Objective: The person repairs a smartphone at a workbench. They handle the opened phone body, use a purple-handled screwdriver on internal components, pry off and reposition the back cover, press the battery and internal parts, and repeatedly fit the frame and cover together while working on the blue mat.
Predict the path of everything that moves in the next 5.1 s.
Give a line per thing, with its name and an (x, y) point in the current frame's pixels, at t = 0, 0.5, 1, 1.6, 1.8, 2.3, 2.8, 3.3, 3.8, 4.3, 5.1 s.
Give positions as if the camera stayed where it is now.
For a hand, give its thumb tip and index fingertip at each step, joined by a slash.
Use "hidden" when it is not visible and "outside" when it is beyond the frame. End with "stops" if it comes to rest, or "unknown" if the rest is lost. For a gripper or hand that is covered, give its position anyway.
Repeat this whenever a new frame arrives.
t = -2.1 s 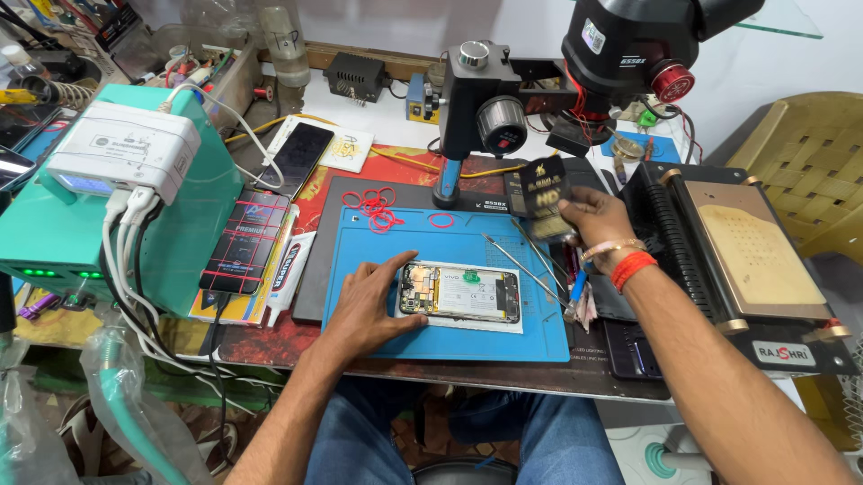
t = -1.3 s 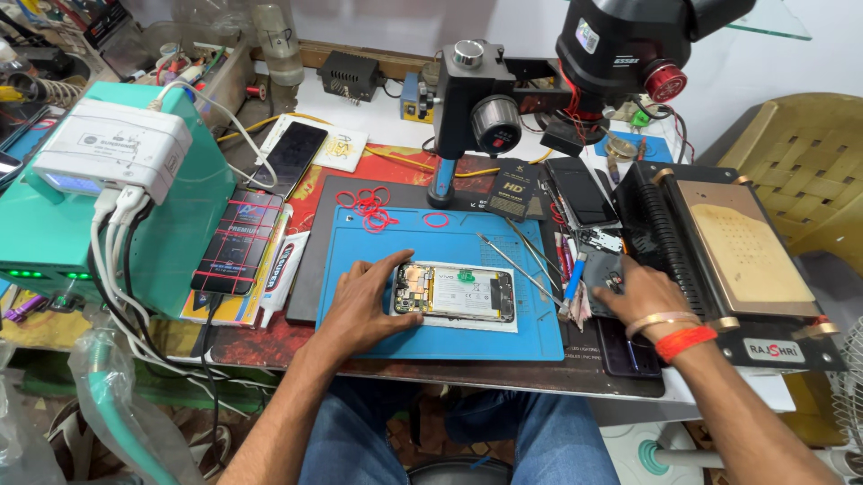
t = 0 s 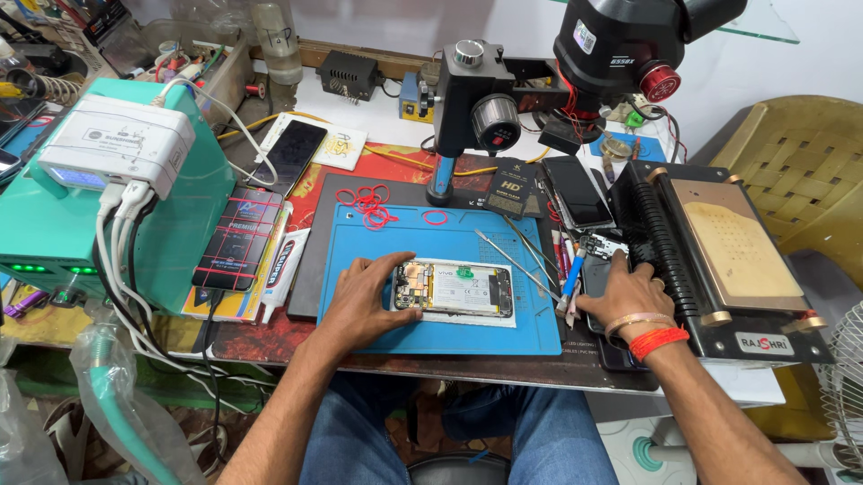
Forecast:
gray phone back cover: (597, 283) (598, 283) (603, 290) (610, 278) (599, 271) (483, 237) (423, 218) (402, 212) (393, 223) stops
black motherboard cover plate: (604, 247) (604, 247) (604, 247) hidden hidden hidden hidden hidden hidden hidden (586, 254)
right hand: (575, 304)/(623, 253) (571, 310)/(623, 258) (587, 329)/(625, 273) (587, 316)/(633, 251) (588, 315)/(621, 244) (501, 285)/(499, 207) (456, 261)/(434, 194) (433, 247)/(403, 186) (426, 256)/(389, 195) (499, 214)/(489, 188) (595, 267)/(587, 245)

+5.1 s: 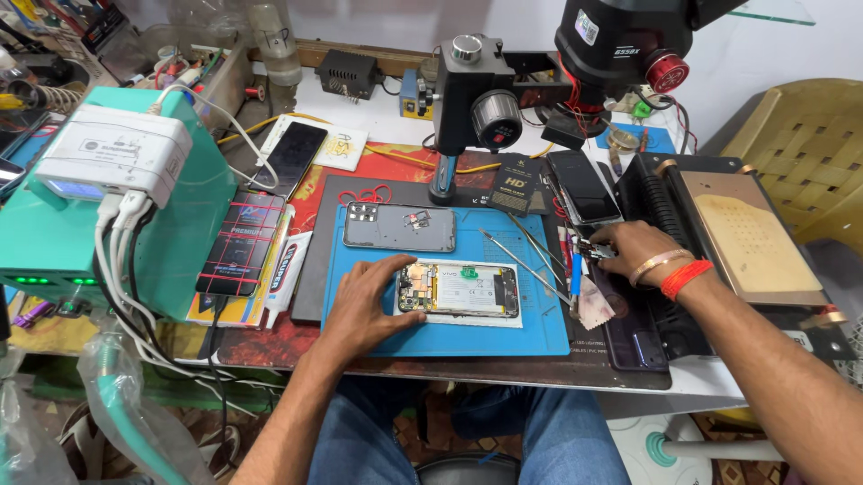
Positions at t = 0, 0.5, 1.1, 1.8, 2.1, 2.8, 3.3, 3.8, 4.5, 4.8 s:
black motherboard cover plate: (595, 249) (612, 204) (527, 226) (421, 273) (420, 270) (421, 272) (421, 283) (423, 291) stops
left hand: (420, 321)/(412, 260) (424, 321)/(413, 254) (441, 322)/(435, 280) (401, 283)/(390, 244) (399, 275)/(384, 241) (408, 268)/(388, 220) (416, 303)/(412, 260) (417, 304)/(419, 271) (415, 304)/(418, 280) (415, 307)/(415, 279)
right hand: (604, 262)/(596, 240) (622, 217)/(632, 210) (539, 234)/(539, 212) (432, 279)/(425, 250) (434, 272)/(435, 250) (438, 266)/(433, 243) (441, 274)/(436, 258) (433, 289)/(429, 266) (448, 291)/(421, 269) (440, 281)/(417, 267)

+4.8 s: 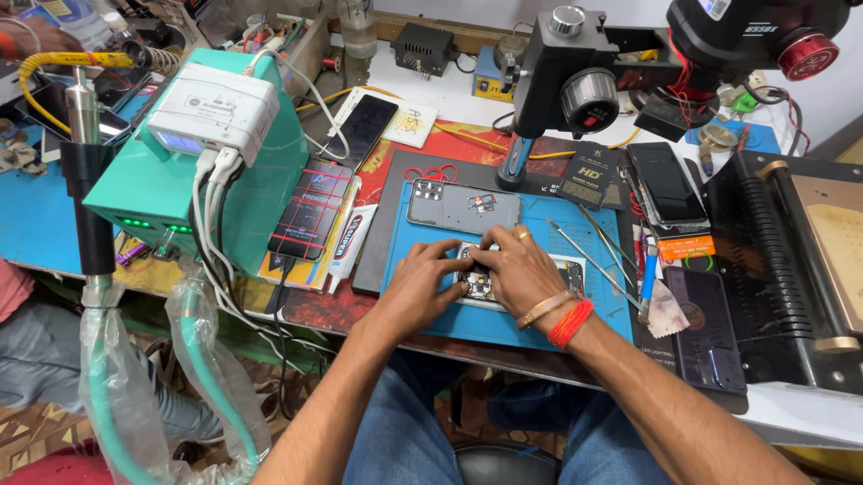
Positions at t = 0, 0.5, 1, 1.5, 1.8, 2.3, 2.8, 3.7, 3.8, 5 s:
purple screwdriver: hidden hidden hidden hidden hidden hidden hidden (558, 214) (539, 209) (521, 213)
left hand: (465, 291)/(468, 263) (472, 287)/(475, 259) (470, 287)/(479, 257) (475, 290)/(483, 260) (478, 293)/(482, 261) (479, 293)/(480, 257) (465, 258)/(462, 236) (470, 226)/(470, 203) (472, 231)/(471, 207) (472, 225)/(469, 215)
right hand: (494, 268)/(471, 251) (516, 303)/(487, 282) (505, 311)/(478, 289) (597, 293)/(586, 280) (654, 257)/(657, 244) (640, 246)/(652, 235) (630, 238)/(645, 234) (555, 217)/(553, 212) (539, 211)/(537, 206) (520, 218)/(516, 208)

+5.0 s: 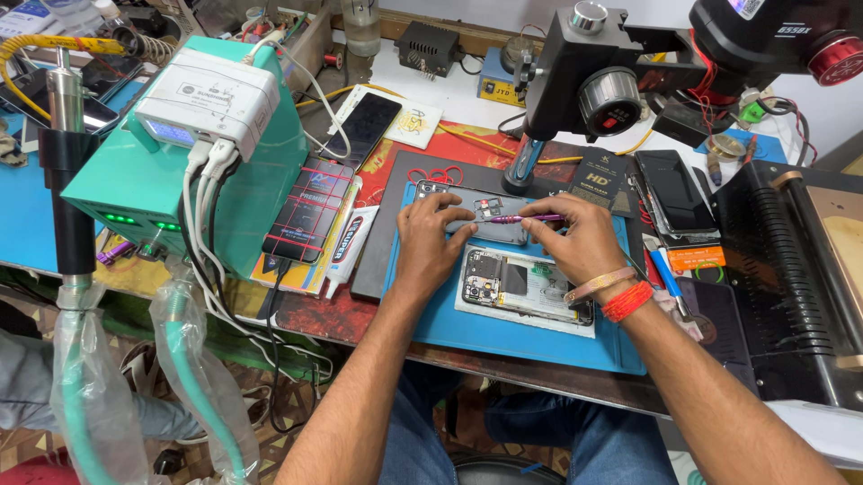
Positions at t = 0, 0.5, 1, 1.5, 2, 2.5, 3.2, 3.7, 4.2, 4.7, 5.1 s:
purple screwdriver: (526, 218) (526, 217) (529, 212) (545, 217) (533, 233) (526, 237) (507, 236) (500, 236) (499, 236) (486, 236) (482, 233)
left hand: (473, 230)/(471, 220) (465, 222)/(468, 218) (471, 221)/(469, 218) (469, 235)/(466, 228) (470, 263)/(468, 253) (469, 262)/(467, 253) (455, 280)/(475, 261) (448, 286)/(473, 266) (449, 287)/(473, 264) (483, 299)/(476, 252) (482, 299)/(471, 254)
right hand: (524, 224)/(521, 213) (528, 221)/(526, 210) (531, 216)/(527, 206) (553, 214)/(554, 208) (533, 235)/(544, 220) (526, 237)/(534, 226) (496, 243)/(507, 228) (494, 243)/(498, 228) (493, 246)/(495, 230) (478, 237)/(483, 214) (472, 241)/(475, 220)

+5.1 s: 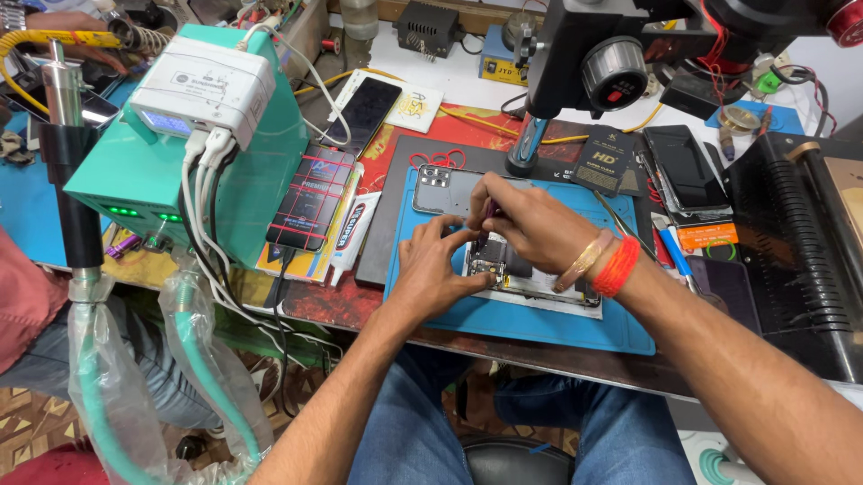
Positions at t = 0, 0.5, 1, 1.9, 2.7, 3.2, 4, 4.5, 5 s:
gray phone back cover: (457, 193) (457, 193) (457, 193) (457, 193) (457, 193) (457, 193) (457, 193) (487, 193) (494, 189)
purple screwdriver: (487, 217) (486, 215) (485, 215) (585, 220) (581, 231) stops
SIM card tray: (491, 187) (491, 187) (491, 187) (491, 187) (491, 187) (486, 191) (445, 197) stops
left hand: (488, 284)/(477, 239) (491, 283)/(476, 237) (490, 284)/(479, 234) (474, 234)/(470, 212) (478, 197)/(477, 183) (476, 198)/(467, 192) (429, 183)/(433, 174) (444, 211)/(431, 155) (443, 229)/(438, 149)
right hand: (476, 225)/(479, 203) (475, 223)/(484, 198) (477, 225)/(482, 203) (586, 212)/(605, 199) (583, 220)/(602, 208) stops

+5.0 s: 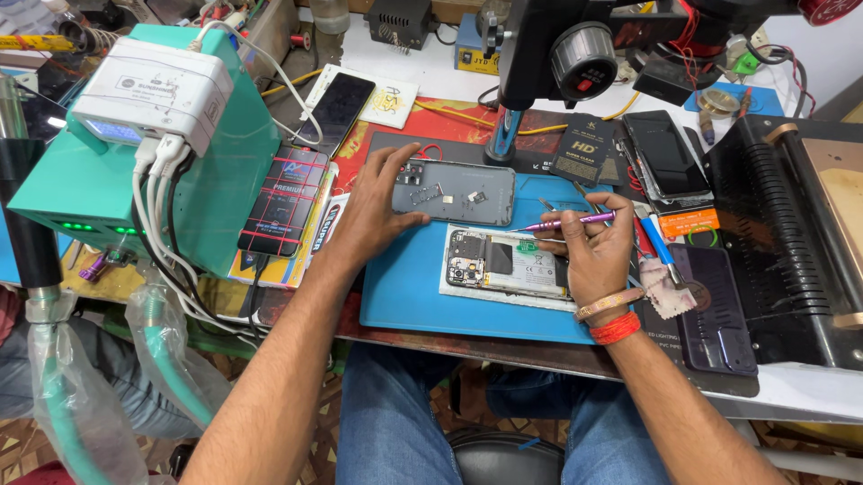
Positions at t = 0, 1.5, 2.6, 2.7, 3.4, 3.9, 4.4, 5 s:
gray phone back cover: (454, 191) (448, 191) (460, 211) (460, 211) (460, 196) (459, 182) (455, 172) (461, 173)
SIM card tray: (426, 194) (419, 207) hidden hidden hidden (425, 185) (423, 171) (429, 177)
left hand: (426, 227)/(416, 145) (412, 217)/(391, 138) (406, 216)/(404, 203) (406, 212)/(405, 200) (415, 205)/(404, 188) (416, 191)/(405, 168) (414, 179)/(401, 155) (420, 181)/(405, 133)

